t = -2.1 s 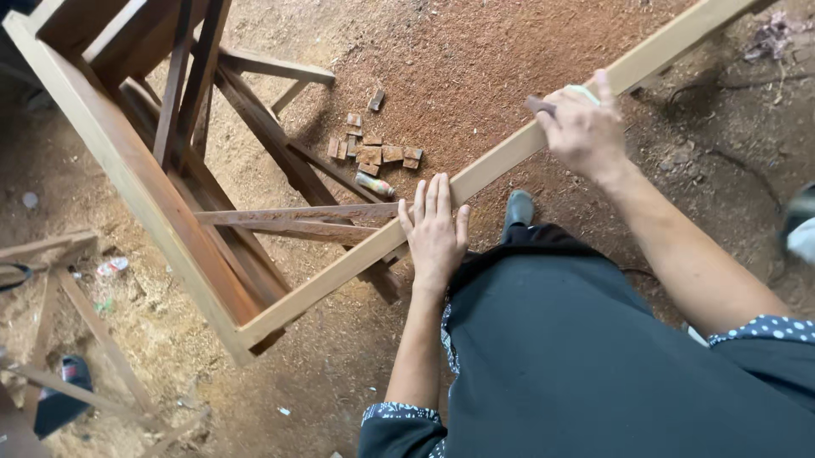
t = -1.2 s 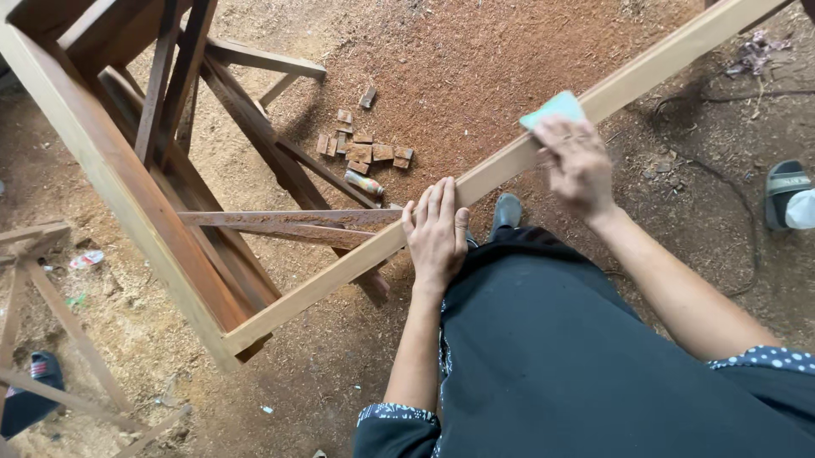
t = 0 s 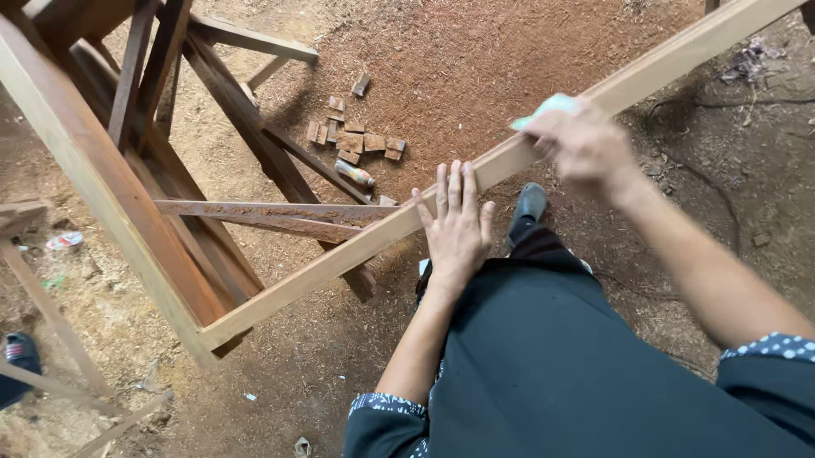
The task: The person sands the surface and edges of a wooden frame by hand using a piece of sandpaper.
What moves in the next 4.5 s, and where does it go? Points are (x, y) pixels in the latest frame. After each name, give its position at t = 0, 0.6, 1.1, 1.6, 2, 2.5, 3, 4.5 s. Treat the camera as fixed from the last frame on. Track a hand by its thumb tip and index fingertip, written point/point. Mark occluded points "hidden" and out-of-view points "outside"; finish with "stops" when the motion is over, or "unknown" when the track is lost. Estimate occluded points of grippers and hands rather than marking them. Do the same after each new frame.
pale green sandpaper: (546, 113) (644, 51) (618, 55) (624, 53) (628, 49) (577, 97) (596, 92) outside
left hand: (491, 202)/(463, 164) (533, 174)/(506, 133) (525, 174)/(507, 124) (531, 171)/(508, 124) (528, 162)/(512, 119) (542, 169)/(516, 120) (582, 157)/(551, 101) (638, 134)/(614, 64)
right hand: (548, 138)/(527, 132) (622, 66)/(620, 60) (606, 57)/(614, 68) (613, 59)/(601, 65) (600, 91)/(588, 67) (582, 139)/(565, 115) (602, 126)/(593, 100) (725, 17)/(704, 1)

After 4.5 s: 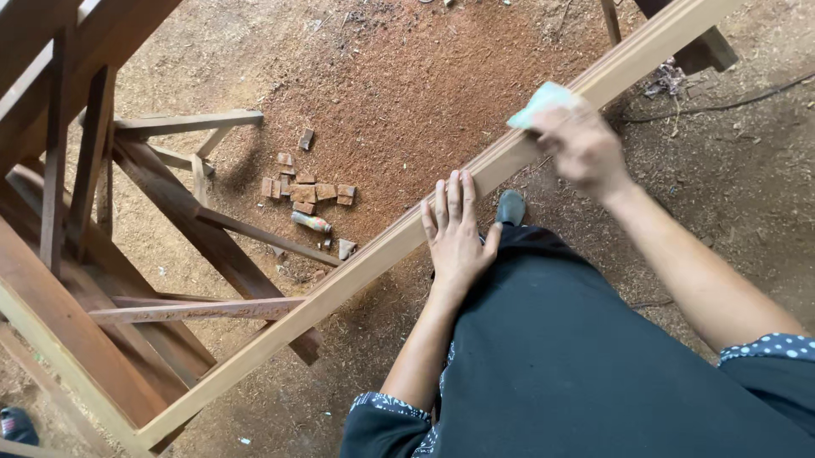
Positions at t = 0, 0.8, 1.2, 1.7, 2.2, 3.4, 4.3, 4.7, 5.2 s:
pale green sandpaper: (542, 107) (612, 81) (663, 35) (629, 52) (610, 55) (690, 0) outside outside outside
left hand: (499, 227)/(462, 174) (526, 204)/(486, 152) (575, 158)/(540, 117) (561, 132)/(542, 104) (587, 138)/(547, 100) (654, 77)/(600, 52) (687, 56)/(651, 13) (741, 42)/outside outside
right hand: (542, 135)/(522, 123) (597, 120)/(596, 88) (640, 79)/(647, 42) (622, 95)/(612, 80) (613, 91)/(598, 73) (716, 27)/(685, 9) outside outside outside

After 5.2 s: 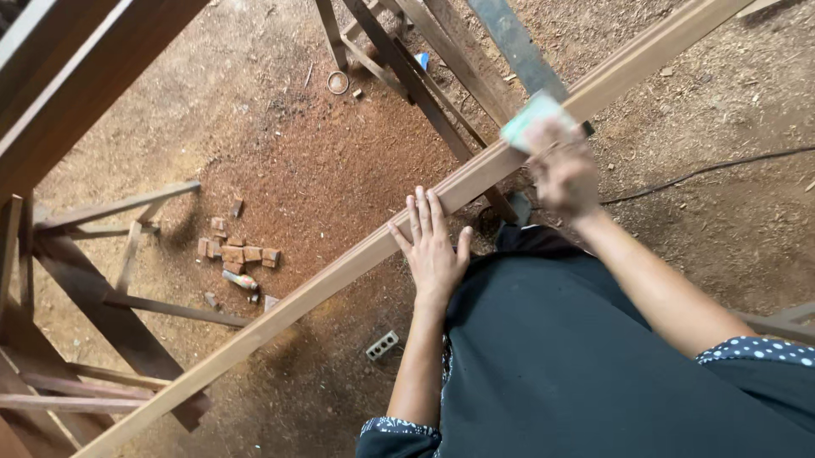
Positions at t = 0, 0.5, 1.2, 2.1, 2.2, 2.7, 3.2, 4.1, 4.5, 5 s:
pale green sandpaper: (535, 123) (578, 80) (558, 113) outside (669, 19) outside (678, 17) (486, 154) (546, 131) (439, 197)
left hand: (468, 228)/(427, 192) (483, 200)/(445, 166) (485, 206)/(446, 170) (570, 156)/(531, 113) (572, 153)/(537, 108) (573, 153)/(533, 112) (574, 165)/(524, 132) (444, 237)/(406, 211) (450, 254)/(410, 221) (416, 261)/(369, 240)
right hand: (526, 163)/(522, 140) (558, 131)/(556, 108) (554, 151)/(545, 130) (678, 7)/outside (635, 43)/(633, 36) outside (642, 73)/(652, 25) (483, 188)/(471, 159) (525, 163)/(528, 128) (437, 229)/(425, 199)

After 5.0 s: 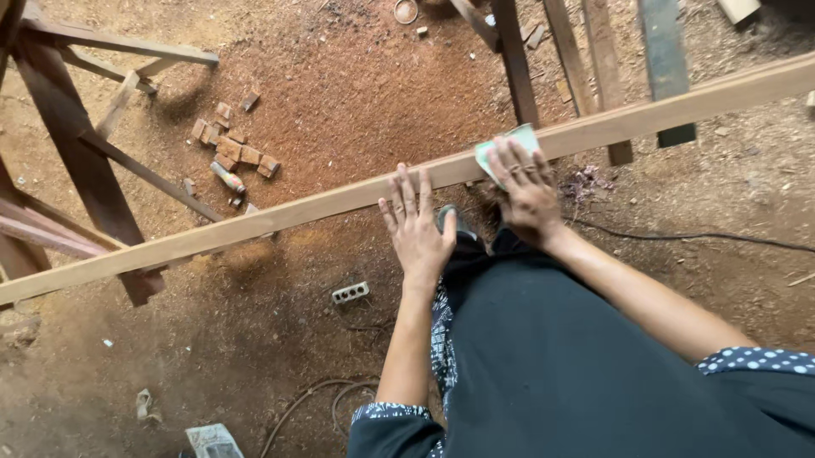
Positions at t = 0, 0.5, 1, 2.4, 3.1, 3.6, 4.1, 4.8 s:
pale green sandpaper: (507, 151) (499, 157) (458, 170) (366, 195) (331, 211) (375, 189) (392, 184) (336, 202)
left hand: (454, 210)/(420, 168) (407, 223)/(379, 179) (390, 229)/(363, 186) (297, 263)/(261, 221) (301, 259)/(265, 219) (300, 260)/(265, 218) (301, 259)/(263, 218) (259, 265)/(207, 235)
right hand: (490, 184)/(491, 148) (472, 187)/(468, 160) (437, 201)/(435, 174) (370, 218)/(354, 199) (331, 231)/(325, 204) (378, 209)/(357, 193) (378, 206)/(383, 175) (337, 220)/(325, 196)

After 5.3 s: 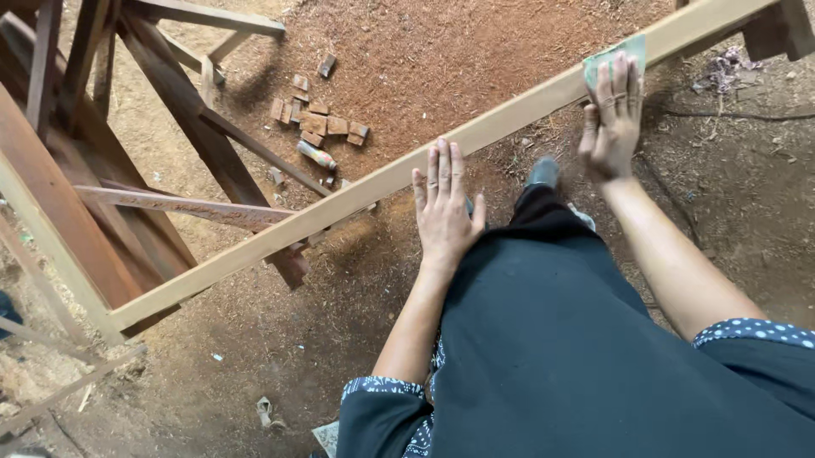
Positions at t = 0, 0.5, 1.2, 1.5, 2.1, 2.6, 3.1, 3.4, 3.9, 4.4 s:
pale green sandpaper: (614, 66) (544, 93) (587, 69) (573, 69) (533, 108) (556, 80) (562, 75) (532, 90) (497, 112) (461, 138)
left hand: (479, 197)/(450, 147) (482, 197)/(451, 146) (486, 195)/(450, 144) (488, 185)/(449, 141) (491, 182)/(450, 140) (489, 184)/(451, 141) (491, 183)/(451, 142) (490, 185)/(447, 143) (455, 201)/(404, 169) (431, 214)/(393, 170)
right hand: (589, 97)/(589, 67) (531, 129)/(534, 98) (566, 107)/(559, 76) (568, 104)/(562, 72) (537, 135)/(526, 107) (559, 112)/(545, 83) (543, 117)/(536, 86) (526, 133)/(517, 104) (502, 159)/(491, 125) (469, 171)/(460, 140)

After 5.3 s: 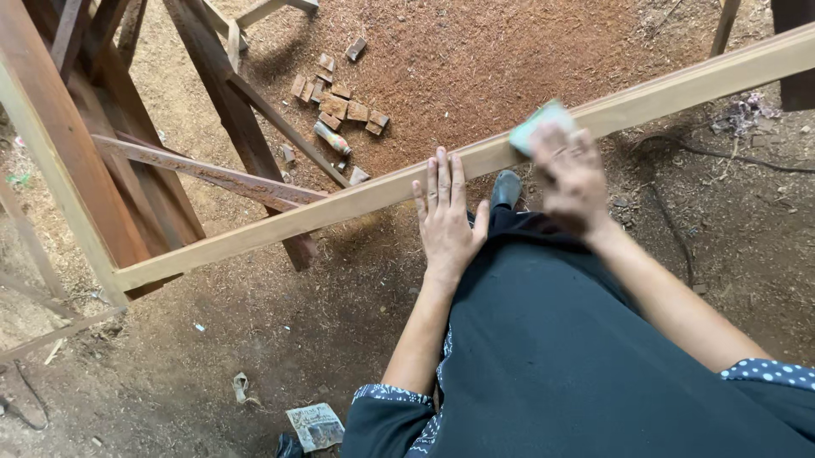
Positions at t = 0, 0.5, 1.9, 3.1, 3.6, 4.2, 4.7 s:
pale green sandpaper: (542, 129) (534, 128) (523, 125) (555, 138) (520, 153) (621, 109) (576, 124)
left hand: (486, 203)/(452, 156) (480, 203)/(447, 155) (427, 223)/(394, 179) (468, 220)/(442, 167) (471, 219)/(446, 163) (476, 209)/(450, 157) (485, 204)/(459, 148)
right hand: (537, 165)/(532, 134) (539, 165)/(532, 134) (511, 164)/(505, 135) (535, 172)/(538, 142) (520, 180)/(516, 152) (602, 148)/(610, 113) (559, 156)/(559, 131)

